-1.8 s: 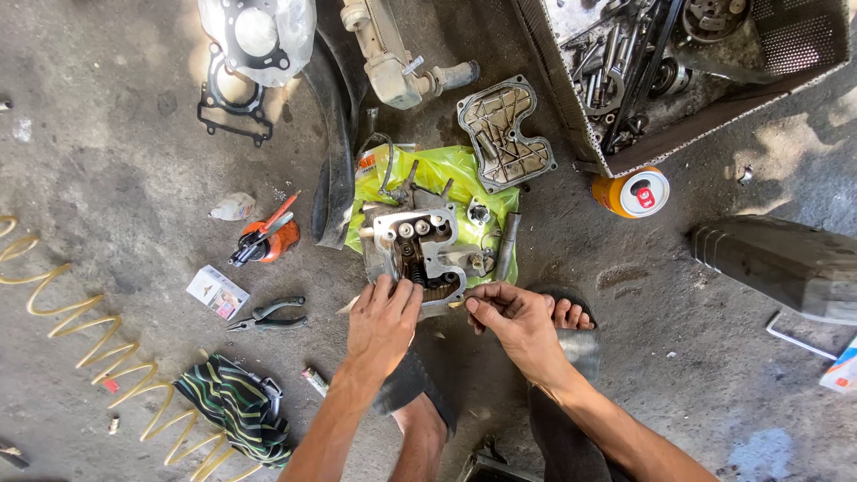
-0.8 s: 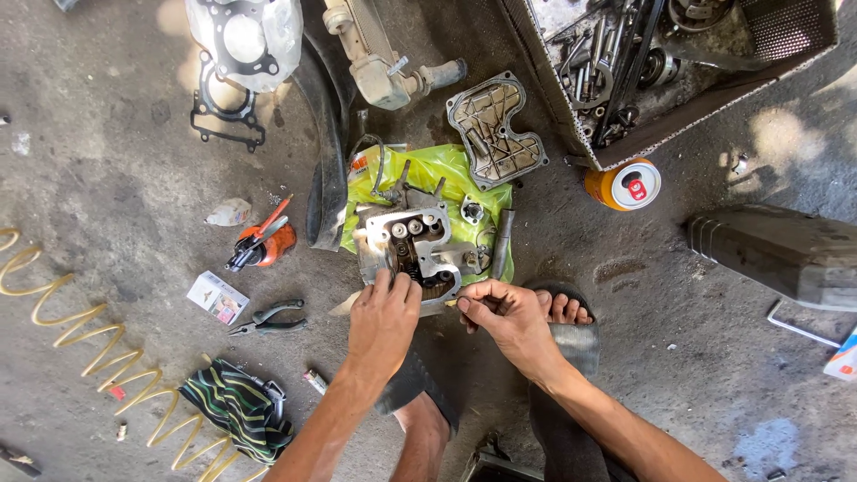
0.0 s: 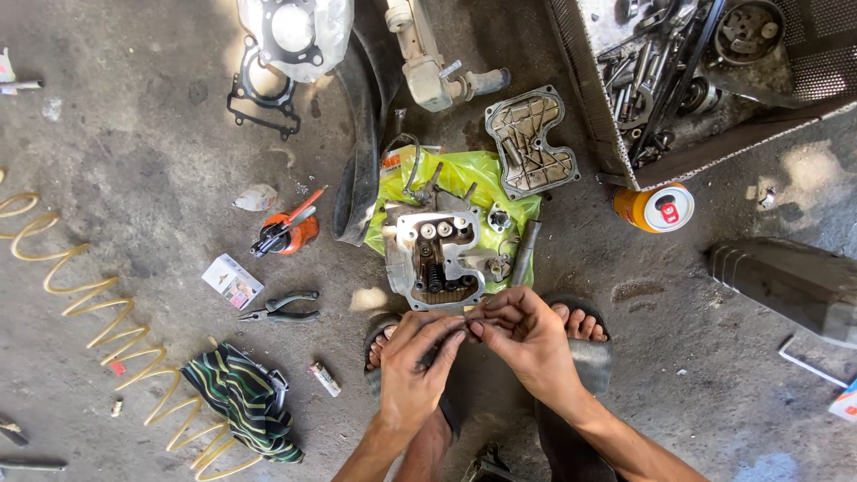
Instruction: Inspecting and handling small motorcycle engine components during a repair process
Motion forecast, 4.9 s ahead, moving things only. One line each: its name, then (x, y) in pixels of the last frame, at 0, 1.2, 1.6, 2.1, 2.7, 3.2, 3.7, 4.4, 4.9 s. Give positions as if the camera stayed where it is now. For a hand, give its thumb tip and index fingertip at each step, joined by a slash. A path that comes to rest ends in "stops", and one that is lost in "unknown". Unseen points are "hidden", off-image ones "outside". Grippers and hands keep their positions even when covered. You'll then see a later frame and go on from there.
ribbed metal valve cover: (530, 142) (530, 142) (530, 142) (530, 142) (530, 142) (530, 142) (530, 142) (538, 122) (538, 122)
small valve spring retainer: (453, 327) (446, 348) (447, 341) hidden hidden hidden hidden hidden hidden
left hand: (464, 341)/(462, 320) (449, 351)/(452, 344) (452, 343)/(455, 339) (437, 290)/(436, 282) (435, 279)/(419, 274) (445, 284)/(426, 260) (449, 285)/(431, 259) (417, 305)/(399, 287) (415, 305)/(399, 289)
right hand: (479, 333)/(487, 311) (477, 364)/(470, 353) (474, 351)/(485, 344) (505, 297)/(525, 283) (516, 288)/(541, 267) (703, 192)/(740, 170) (573, 179)/(571, 159) (553, 165)/(560, 158) (575, 168)/(588, 150)

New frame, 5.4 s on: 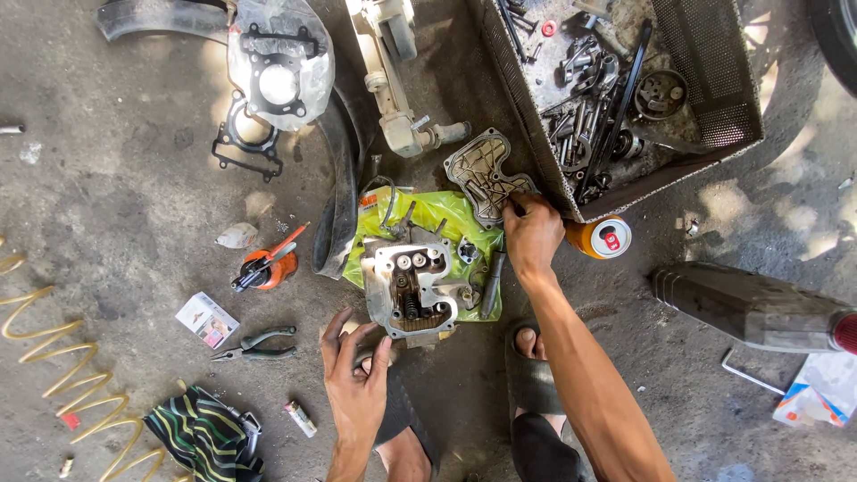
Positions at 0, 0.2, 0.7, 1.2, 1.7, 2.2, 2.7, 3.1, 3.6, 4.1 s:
left hand: (390, 345)/(376, 330) (388, 346)/(374, 332) (390, 345)/(379, 332) (391, 346)/(380, 333) (393, 347)/(383, 333) (439, 373)/(435, 347) (437, 373)/(438, 357) (425, 348)/(425, 343) (426, 324)/(423, 323) (420, 334)/(419, 318)
right hand: (511, 205)/(515, 198) (512, 213)/(510, 203) (506, 211)/(518, 205) (512, 213)/(518, 221) (508, 227)/(514, 224) (449, 366)/(441, 360) (451, 374)/(455, 352) (460, 351)/(467, 334) (505, 292)/(530, 268) (512, 227)/(520, 201)

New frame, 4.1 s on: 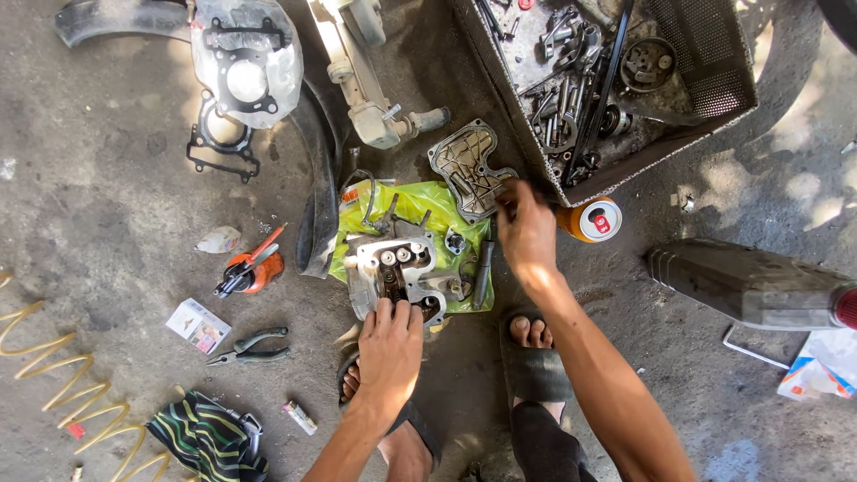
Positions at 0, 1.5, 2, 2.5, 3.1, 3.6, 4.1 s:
small valve spring retainer: hidden (440, 344) (436, 353) (431, 361) hidden hidden hidden
left hand: (413, 326)/(412, 310) (447, 360)/(439, 337) (440, 367)/(436, 349) (434, 370)/(435, 362) (421, 341)/(416, 332) (412, 327)/(408, 311) (407, 318)/(390, 318)
right hand: (503, 212)/(511, 185) (467, 341)/(453, 333) (449, 357)/(445, 352) (446, 374)/(442, 363) (450, 355)/(461, 329) (467, 334)/(481, 293) (468, 330)/(483, 291)

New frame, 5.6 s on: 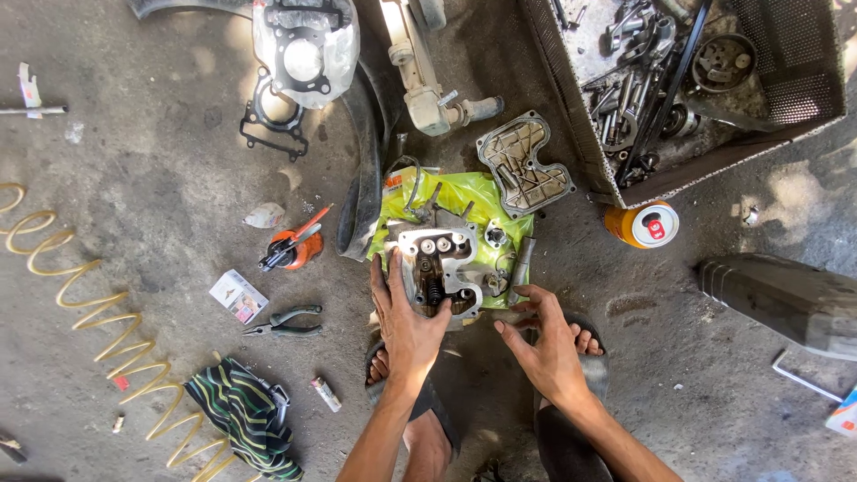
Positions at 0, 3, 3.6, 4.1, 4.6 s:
green striped rag: (242, 414) hidden hidden (330, 458) (385, 426)
long steel socket tube: (520, 268) (520, 268) (626, 271) hidden hidden
right hand: (499, 329)/(518, 290) (467, 275)/(451, 268) (612, 300)/(622, 280) outside outside

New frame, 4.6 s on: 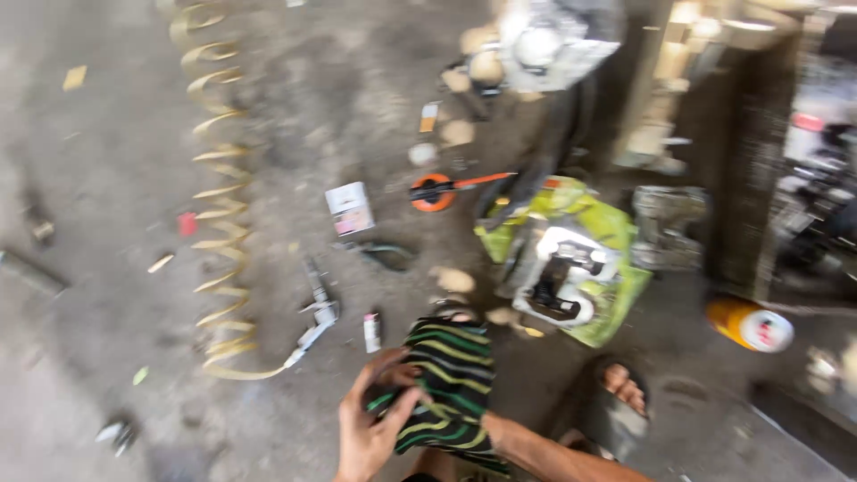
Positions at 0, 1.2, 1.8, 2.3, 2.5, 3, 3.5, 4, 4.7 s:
green striped rag: (445, 386) (477, 437) (535, 458) (510, 439) (450, 397) (508, 347) (510, 351) (517, 349) (506, 362)
aluminium cylinder head: (562, 274) (562, 274) (562, 274) (562, 274) (562, 274) (544, 290) (545, 283) (545, 279) (518, 287)
left hand: (419, 394)/(403, 350) outside/(502, 393) (558, 449)/(582, 395) (512, 457)/(523, 419) (472, 401)/(484, 381) (510, 352)/(509, 333) (516, 358)/(511, 338) (520, 356)/(513, 336) (525, 360)/(513, 340)
right hand: (383, 461)/(364, 445) (541, 467)/(529, 426) (571, 460)/(554, 432) (528, 445)/(521, 413) (593, 349)/(609, 309) (529, 269)/(528, 248) (531, 267)/(535, 245) (532, 266)/(538, 238) (531, 296)/(536, 268)

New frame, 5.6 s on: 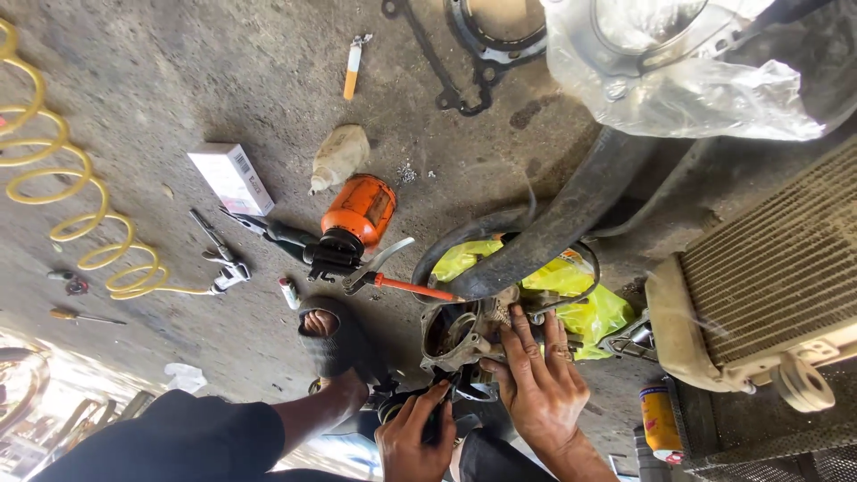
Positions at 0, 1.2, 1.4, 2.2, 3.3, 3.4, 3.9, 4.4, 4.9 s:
green striped rag: (426, 408) (420, 452) (414, 418) (433, 397) (463, 415) (466, 426) (441, 443) (402, 449) (410, 407)
aluminium cylinder head: (471, 341) outside outside (486, 363) (498, 331) (504, 346) outside outside outside
left hand: (446, 413)/(444, 389) (414, 399)/(423, 375) (429, 422)/(424, 384) (445, 406)/(442, 381) (439, 392)/(434, 377) (434, 379)/(435, 364) (422, 393)/(431, 374) (408, 410)/(412, 379) (430, 409)/(433, 377)
right hand: (484, 357)/(507, 328) (478, 332)/(504, 310) (477, 330)/(503, 309) (486, 335)/(509, 309) (482, 341)/(506, 313) (486, 332)/(508, 304) (494, 330)/(515, 304) (495, 327)/(523, 295) (491, 334)/(524, 308)

